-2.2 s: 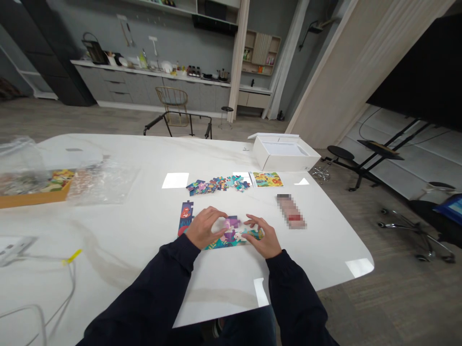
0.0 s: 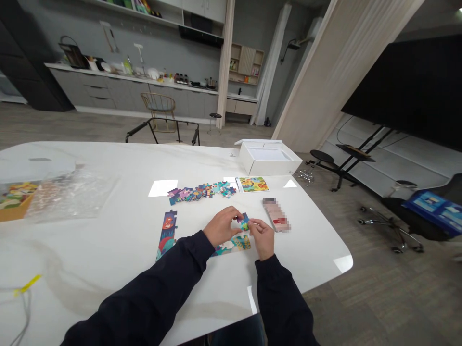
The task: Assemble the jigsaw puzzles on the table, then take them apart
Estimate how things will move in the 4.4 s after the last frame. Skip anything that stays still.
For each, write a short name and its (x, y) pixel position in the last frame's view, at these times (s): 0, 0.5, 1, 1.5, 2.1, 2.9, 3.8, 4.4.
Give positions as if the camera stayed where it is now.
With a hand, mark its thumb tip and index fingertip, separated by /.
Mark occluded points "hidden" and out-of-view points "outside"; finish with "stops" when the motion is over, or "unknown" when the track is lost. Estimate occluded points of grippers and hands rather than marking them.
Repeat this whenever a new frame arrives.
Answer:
blue corner puzzle piece: hidden hidden hidden hidden hidden hidden (182, 192) (241, 217)
left hand: (241, 229)/(243, 222) (237, 236)/(242, 234) (221, 230)/(225, 227) (154, 225)/(156, 225) (158, 213)/(156, 216) stops
right hand: (248, 221)/(248, 222) (246, 242)/(248, 229) (246, 239)/(247, 228) (249, 233)/(248, 228) (249, 232)/(249, 228) (236, 223)/(240, 210) (183, 199)/(180, 191) (241, 221)/(245, 210)

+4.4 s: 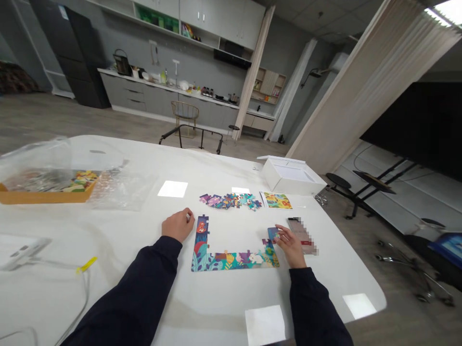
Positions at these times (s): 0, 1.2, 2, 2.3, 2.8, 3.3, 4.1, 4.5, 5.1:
pink and purple puzzle piece: (206, 199) (206, 199) (206, 199) (213, 199) (259, 221) (269, 231) (265, 229) stops
blue corner puzzle piece: (273, 233) (263, 219) stops
left hand: (191, 216)/(190, 218) (192, 216)/(189, 218) (209, 205)/(209, 198) (210, 204)/(210, 197) (253, 224)/(264, 211) (256, 214)/(261, 202) (224, 190)/(223, 184) (208, 201)/(208, 195) (205, 202)/(206, 196)
right hand: (273, 237)/(275, 226) (266, 218)/(266, 215) (268, 219)/(270, 214) (268, 218)/(270, 214) (263, 218)/(259, 219) (270, 228)/(276, 233) (267, 226)/(267, 220) stops

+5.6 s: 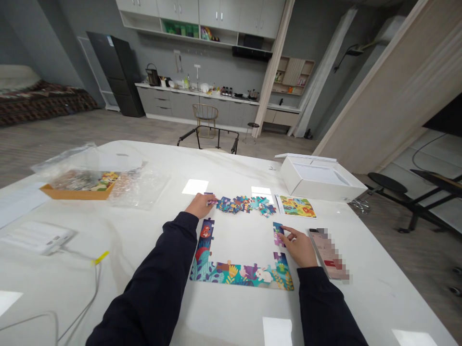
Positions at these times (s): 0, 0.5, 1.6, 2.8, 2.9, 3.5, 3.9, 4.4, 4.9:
blue puzzle piece with yellow marks: hidden (217, 204) (255, 236) (271, 227) (271, 227) (267, 227) stops
blue and teal puzzle piece: hidden hidden hidden hidden hidden (225, 206) (223, 205) (212, 200) (220, 202)
left hand: (212, 205)/(219, 202) (218, 211)/(222, 199) (254, 243)/(256, 231) (266, 232)/(271, 233) (266, 232)/(272, 233) (215, 211)/(215, 208) (222, 212)/(219, 206) (214, 205)/(211, 198) (222, 212)/(221, 206)

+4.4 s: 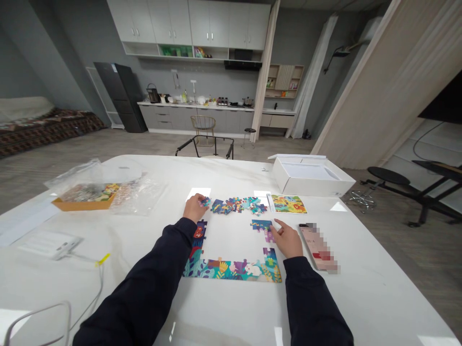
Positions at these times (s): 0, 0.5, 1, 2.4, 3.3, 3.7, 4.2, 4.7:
blue puzzle piece with yellow streak: hidden (216, 207) (242, 222) (248, 224) stops
blue and teal puzzle piece: (206, 203) (212, 204) (219, 205) (218, 207) (205, 204) (206, 203) (228, 234) (231, 232)
left hand: (208, 207)/(205, 201) (216, 213)/(214, 208) (241, 229)/(242, 223) (216, 215)/(220, 204) (204, 208)/(205, 196) (207, 207)/(206, 199) (221, 237)/(231, 224) (229, 239)/(228, 226)

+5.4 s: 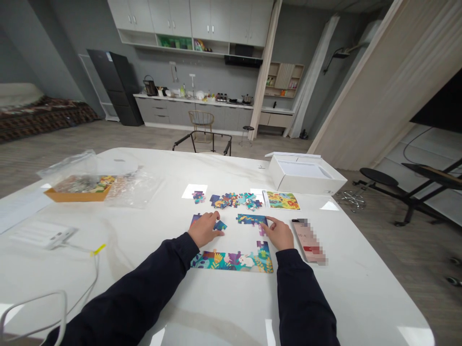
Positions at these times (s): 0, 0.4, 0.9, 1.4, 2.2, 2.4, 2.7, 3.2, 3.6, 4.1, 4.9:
blue and teal puzzle piece: (220, 226) (220, 228) (223, 226) (232, 218) stops
blue and orange puzzle piece: hidden hidden (217, 204) (216, 204) (214, 203) (215, 203) (218, 206) (223, 218) stops
dark blue puzzle piece: hidden hidden hidden hidden hidden hidden hidden (216, 199) (216, 199) (217, 201) (209, 212)
left hand: (221, 234)/(219, 223) (213, 236)/(222, 222) (218, 232)/(224, 224) (230, 222)/(236, 221) (216, 209)/(214, 196) (219, 206)/(215, 198) (217, 211)/(219, 201) (218, 220)/(226, 219) (218, 221)/(226, 222) (219, 207)/(218, 198) (208, 219)/(210, 207)

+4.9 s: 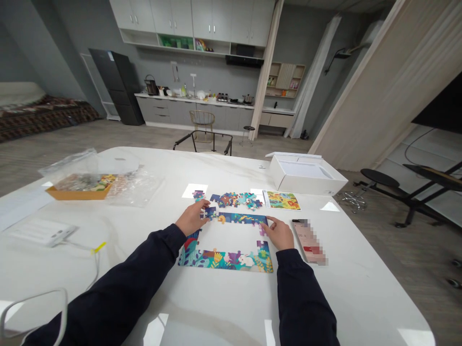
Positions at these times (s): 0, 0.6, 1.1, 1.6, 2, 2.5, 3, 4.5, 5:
dark purple puzzle piece: (215, 198) (215, 198) (215, 198) (215, 198) (215, 198) (215, 198) (213, 198) (199, 208) (200, 210)
left hand: (208, 218)/(211, 206) (211, 220)/(216, 219) (204, 221)/(209, 212) (194, 224)/(195, 213) (194, 224)/(196, 215) (206, 215)/(207, 207) (213, 202)/(214, 194) (201, 201)/(200, 199) (201, 205)/(202, 202)

